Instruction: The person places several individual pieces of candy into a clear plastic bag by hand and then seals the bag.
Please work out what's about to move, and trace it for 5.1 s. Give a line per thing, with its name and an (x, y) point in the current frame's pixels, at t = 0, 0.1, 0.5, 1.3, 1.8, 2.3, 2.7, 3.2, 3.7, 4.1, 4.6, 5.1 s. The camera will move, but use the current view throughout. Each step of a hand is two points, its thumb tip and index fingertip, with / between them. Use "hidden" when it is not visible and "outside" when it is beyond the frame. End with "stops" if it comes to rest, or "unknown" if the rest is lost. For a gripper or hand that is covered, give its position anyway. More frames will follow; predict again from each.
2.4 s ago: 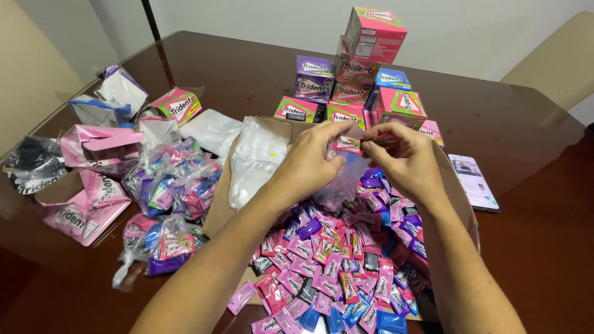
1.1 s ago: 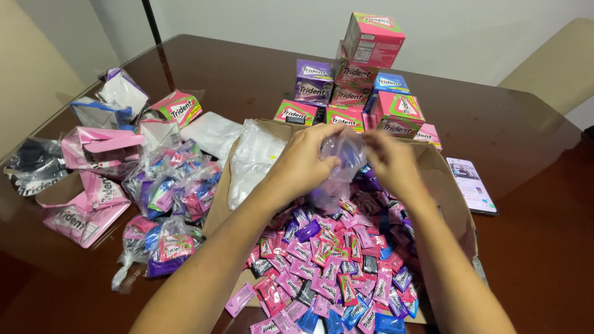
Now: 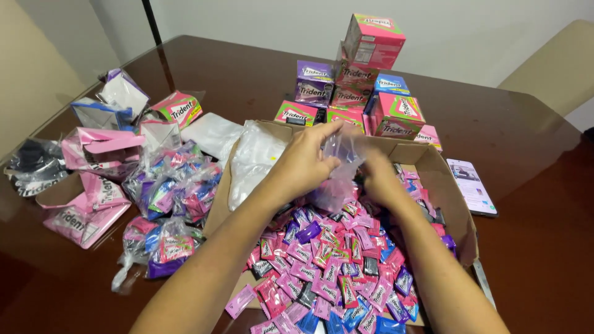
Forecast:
clear plastic candy bag: (338, 172) (339, 171) (338, 171) (343, 172) (345, 174) (344, 173) (342, 174) (343, 174) (346, 173) stops
blue gum packet: hidden hidden hidden (370, 179) (383, 150) hidden hidden hidden hidden hidden hidden hidden
left hand: (335, 165)/(345, 127) (335, 164)/(346, 126) (334, 164)/(346, 126) (341, 169)/(349, 128) (343, 170)/(353, 131) (340, 169)/(349, 129) (338, 172)/(347, 132) (339, 172)/(347, 131) (343, 173)/(351, 134) stops
right hand: (368, 174)/(355, 154) (361, 185)/(347, 172) (376, 165)/(372, 156) (363, 187)/(361, 179) (386, 154)/(386, 137) (371, 169)/(373, 160) (377, 185)/(377, 177) (370, 177)/(372, 166) (391, 136)/(399, 115) (365, 140)/(365, 127) (373, 186)/(372, 179) (381, 205)/(380, 194)

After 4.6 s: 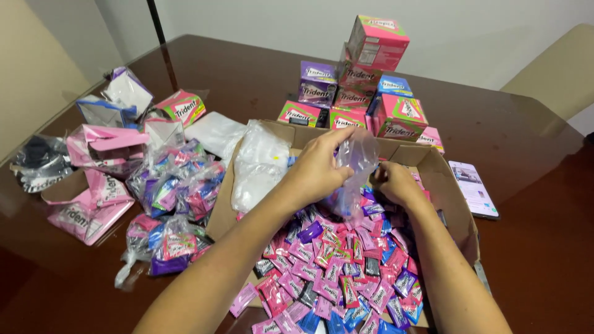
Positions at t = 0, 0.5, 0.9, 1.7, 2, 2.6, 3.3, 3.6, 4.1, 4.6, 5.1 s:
clear plastic candy bag: (353, 173) (355, 173) (354, 175) (356, 176) (356, 176) (354, 178) (365, 177) (355, 179) (331, 124) (358, 131) (324, 123)
left hand: (349, 173)/(355, 130) (349, 171)/(357, 128) (352, 174)/(357, 131) (352, 177)/(357, 133) (352, 179)/(358, 135) (352, 162)/(360, 131) (362, 134)/(352, 148) (348, 131)/(385, 171) (343, 119)/(356, 128) (366, 145)/(371, 147) (350, 140)/(344, 147)
right hand: (377, 187)/(376, 180) (384, 205)/(383, 194) (397, 160)/(402, 151) (382, 179)/(379, 172) (387, 171)/(387, 160) (374, 164)/(374, 141) (383, 163)/(383, 155) (362, 175)/(363, 168) (378, 161)/(384, 181) (425, 130)/(406, 139) (368, 168)/(364, 166)

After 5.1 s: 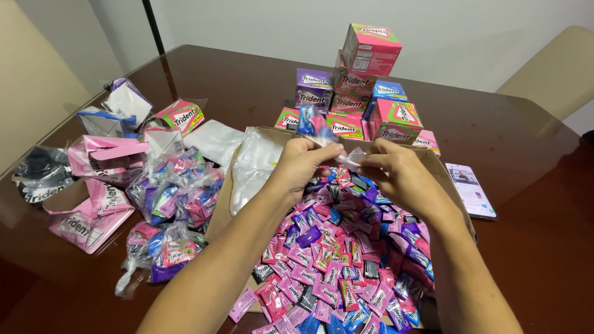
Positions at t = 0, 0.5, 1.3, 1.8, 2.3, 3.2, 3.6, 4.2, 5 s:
clear plastic candy bag: (317, 130) (358, 173) (357, 177) (365, 165) (352, 170) (379, 186) (359, 174) (206, 223) (198, 200)
left hand: (343, 146)/(337, 153) (338, 158)/(351, 158) (347, 161)/(355, 157) (362, 159)/(363, 161) (363, 148)/(358, 146) (375, 166)/(364, 181) (348, 152)/(344, 161) (192, 210)/(192, 208) (172, 226)/(144, 191)
right hand: (362, 172)/(358, 171) (366, 159)/(359, 154) (357, 171)/(376, 145) (363, 161)/(375, 148) (362, 159)/(356, 150) (404, 138)/(396, 141) (360, 171)/(352, 170) (207, 242)/(207, 221) (212, 233)/(226, 212)

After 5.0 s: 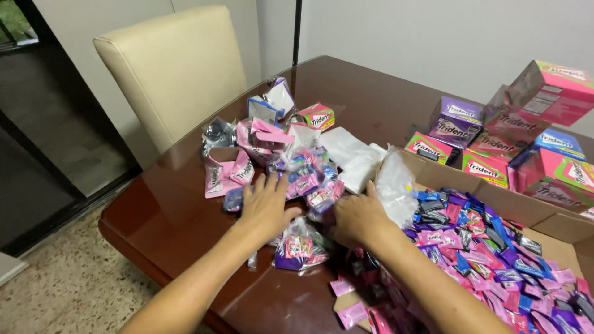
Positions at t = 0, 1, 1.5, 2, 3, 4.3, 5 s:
clear plastic bag: hidden hidden hidden (389, 213) (460, 229) (504, 261) (534, 278)
left hand: (298, 211)/(285, 175) (373, 220)/(372, 220) (393, 219)/(402, 203) (388, 206)/(392, 203) (384, 206)/(389, 207) (520, 226)/(533, 223) (545, 237)/(508, 244)
right hand: (329, 231)/(343, 216) (419, 207)/(416, 203) (421, 220)/(423, 219) (398, 231)/(408, 221) (531, 239)/(531, 240) (535, 255)/(592, 249) (535, 256)/(592, 261)

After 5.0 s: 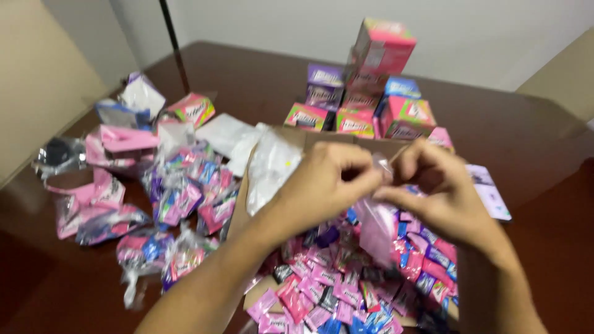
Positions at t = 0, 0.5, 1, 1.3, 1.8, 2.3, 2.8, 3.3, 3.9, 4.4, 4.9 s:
clear plastic bag: (377, 213) (357, 183) (384, 252) (381, 283) (374, 286) (374, 287) (388, 284) (397, 301) (411, 264) (391, 242) (383, 222)
blue gum packet: hidden hidden outside outside outside (489, 324) (504, 333) (425, 277) hidden hidden hidden
left hand: (376, 175)/(351, 191) (331, 181)/(361, 185) (369, 226)/(377, 238) (368, 259)/(371, 259) (355, 259)/(356, 257) (351, 255)/(352, 255) (362, 254)/(369, 257) (381, 272)/(405, 285) (382, 255)/(413, 227) (364, 226)/(395, 203) (360, 213)/(388, 187)
right hand: (376, 194)/(410, 184) (407, 182)/(433, 162) (442, 292)/(445, 272) outside/(445, 328) outside outside/(491, 333) outside (420, 291)/(428, 292) (497, 312)/(494, 295) (480, 315)/(485, 310) (431, 289)/(411, 253)

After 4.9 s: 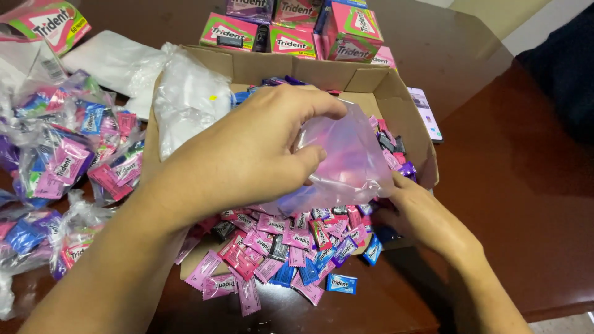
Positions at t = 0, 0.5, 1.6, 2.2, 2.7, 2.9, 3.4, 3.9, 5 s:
clear plastic bag: (342, 160) (347, 167) (348, 156) (330, 141) (318, 140) (313, 124) (315, 125) (319, 130) (323, 132)
left hand: (313, 151)/(346, 114) (318, 156)/(349, 121) (316, 154)/(356, 136) (300, 130)/(329, 88) (292, 126)/(324, 78) (283, 121)/(317, 74) (283, 118)/(315, 74) (295, 126)/(324, 80) (297, 123)/(327, 82)
right hand: (381, 215)/(362, 182) (388, 165)/(413, 143) (358, 153)/(362, 146) (363, 177)/(373, 172) (353, 132)/(364, 111) (330, 184)/(342, 173) (344, 173)/(351, 166) (354, 105)/(360, 100) (361, 102)/(361, 92)

